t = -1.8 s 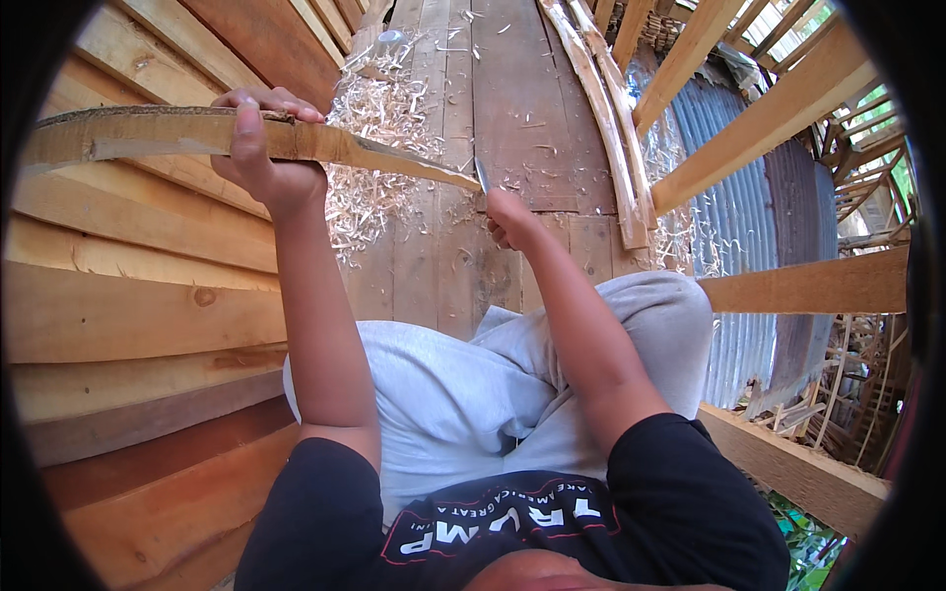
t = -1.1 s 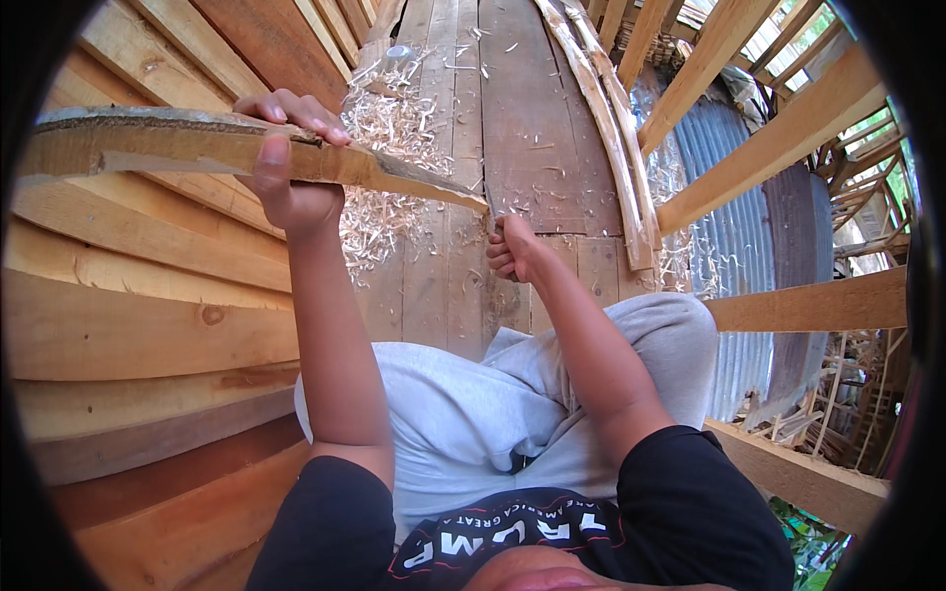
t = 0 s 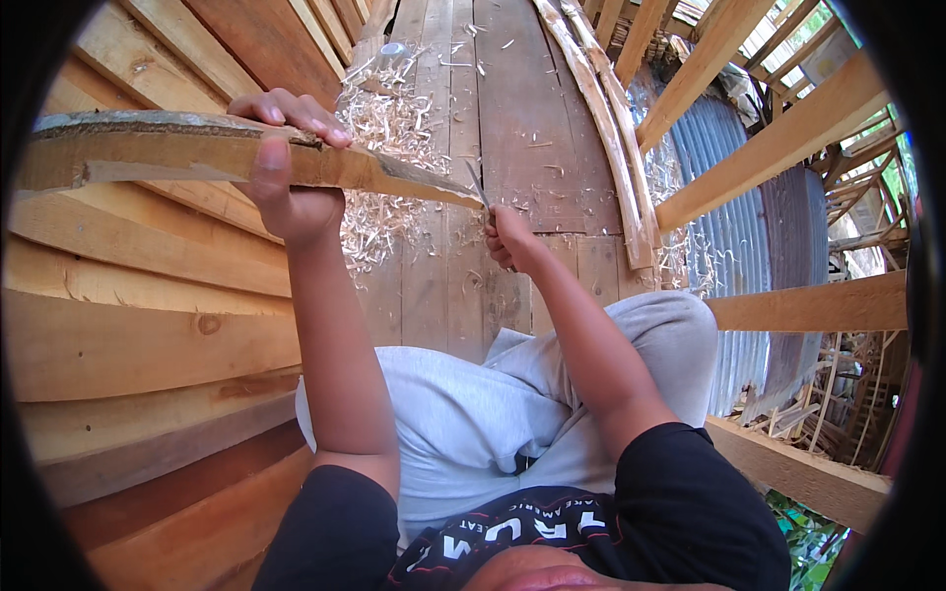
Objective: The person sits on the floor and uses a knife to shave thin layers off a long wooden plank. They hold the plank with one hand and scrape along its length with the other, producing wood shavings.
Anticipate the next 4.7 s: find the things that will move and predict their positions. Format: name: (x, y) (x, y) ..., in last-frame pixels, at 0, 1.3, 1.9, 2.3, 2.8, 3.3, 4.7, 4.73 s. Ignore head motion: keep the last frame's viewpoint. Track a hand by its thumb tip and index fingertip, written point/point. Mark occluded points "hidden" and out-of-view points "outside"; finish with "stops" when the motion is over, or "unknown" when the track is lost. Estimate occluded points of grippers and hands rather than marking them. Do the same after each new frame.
long tapered wooden plank: (241, 154) (290, 167) (292, 168) (294, 170) (296, 166) (295, 167) (227, 150) (226, 152)
metal-bladed knife: (483, 199) (479, 198) (464, 188) (481, 197) (481, 197) (470, 198) (468, 203) (465, 208)
left hand: (263, 149)/(279, 118) (242, 162)/(264, 125) (240, 175)/(268, 123) (238, 175)/(270, 125) (235, 176)/(273, 122) (242, 171)/(275, 120) (261, 141)/(275, 117) (259, 141)/(274, 119)
right hand: (491, 210)/(496, 232) (483, 209)/(489, 232) (476, 194)/(478, 226) (493, 205)/(494, 232) (491, 210)/(490, 230) (475, 194)/(484, 223) (478, 208)/(471, 248) (474, 204)/(469, 242)

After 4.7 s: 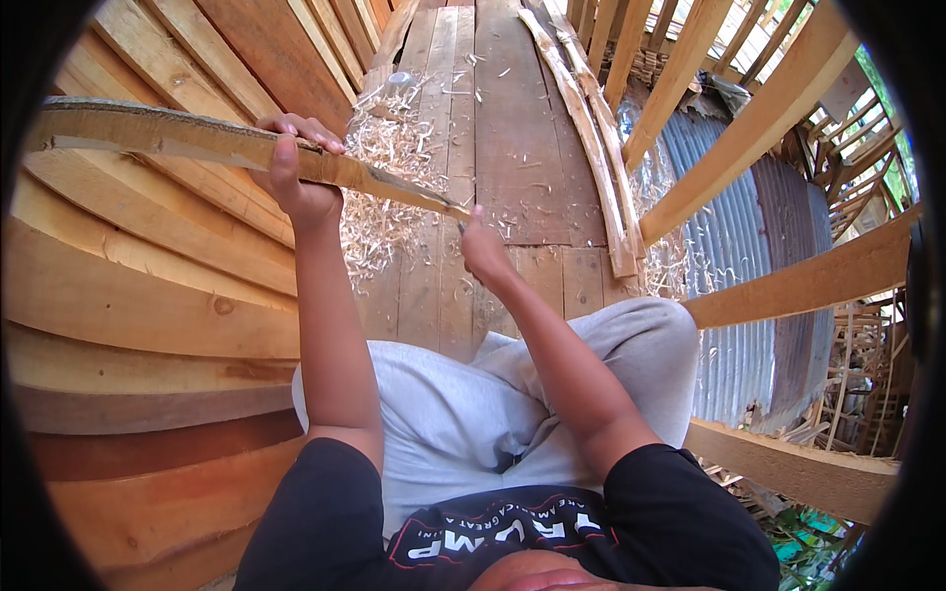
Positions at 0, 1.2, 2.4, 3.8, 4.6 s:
long tapered wooden plank: (254, 151) (249, 151) (264, 144) (254, 145) (269, 134)
metal-bladed knife: (458, 219) (427, 200) (482, 222) (446, 206) (487, 225)
left hand: (280, 143)/(292, 129) (280, 132)/(282, 129) (293, 122)/(299, 124) (293, 128)/(296, 128) (304, 122)/(304, 122)
right hand: (466, 214)/(463, 251) (444, 202)/(445, 216) (486, 224)/(491, 238) (463, 199)/(468, 224) (491, 226)/(495, 241)

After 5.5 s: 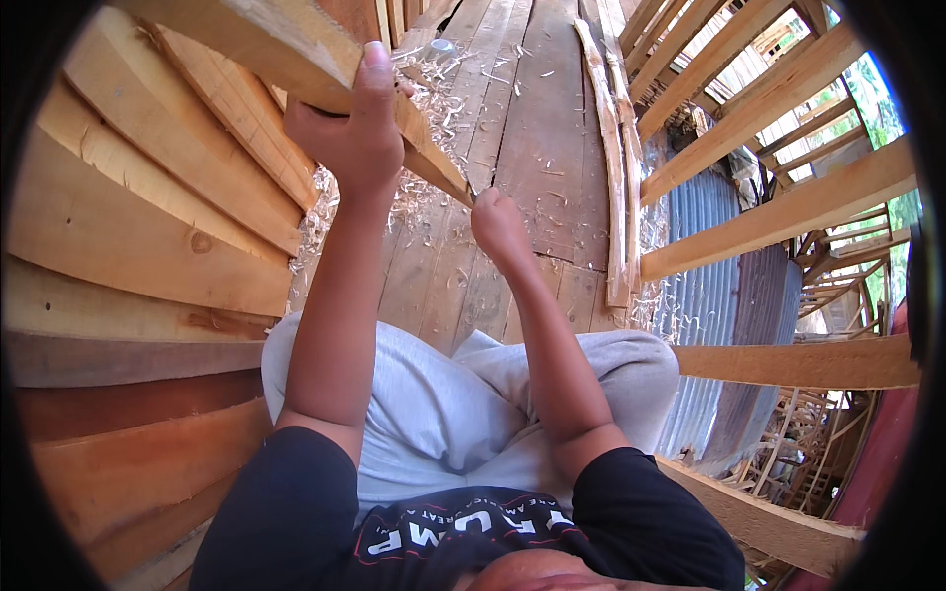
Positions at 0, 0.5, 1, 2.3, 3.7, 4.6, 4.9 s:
metal-bladed knife: (470, 191) (453, 180) (468, 182) (477, 182) (463, 192) (514, 217) (490, 224)
left hand: (376, 50)/(363, 49) (370, 48)/(346, 45) (369, 52)/(352, 51) (386, 55)/(377, 61) (366, 53)/(355, 52) (391, 51)/(379, 49) (380, 50)/(379, 59)
right hand: (489, 191)/(479, 216) (481, 188)/(473, 212) (483, 195)/(476, 216) (496, 195)/(485, 222) (485, 192)/(476, 212) (508, 202)/(515, 228) (495, 222)/(488, 248)

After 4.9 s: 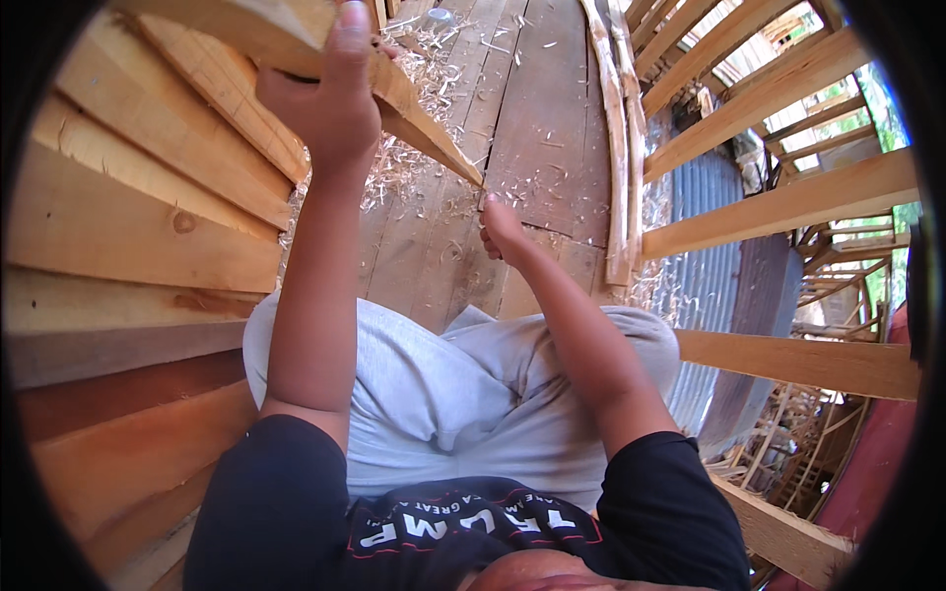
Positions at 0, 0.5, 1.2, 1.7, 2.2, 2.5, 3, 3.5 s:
long tapered wooden plank: (299, 37) (353, 73) (293, 50) (361, 83) (366, 80) (377, 82) (377, 83) (373, 91)
metal-bladed knife: (483, 197) (475, 172) (463, 157) (482, 186) (479, 189) (485, 197) (484, 195) (463, 164)
left hand: (353, 14)/(354, 24) (321, 8)/(343, 27) (339, 8)/(287, 6) (361, 7)/outside outside/(347, 7) outside/(348, 4) outside/(337, 5) outside/(331, 0)
right hand: (488, 195)/(481, 221) (478, 179)/(478, 213) (466, 172)/(466, 205) (477, 182)/(478, 213) (484, 192)/(480, 223) (486, 193)/(485, 224) (482, 188)/(483, 226) (476, 185)/(475, 217)

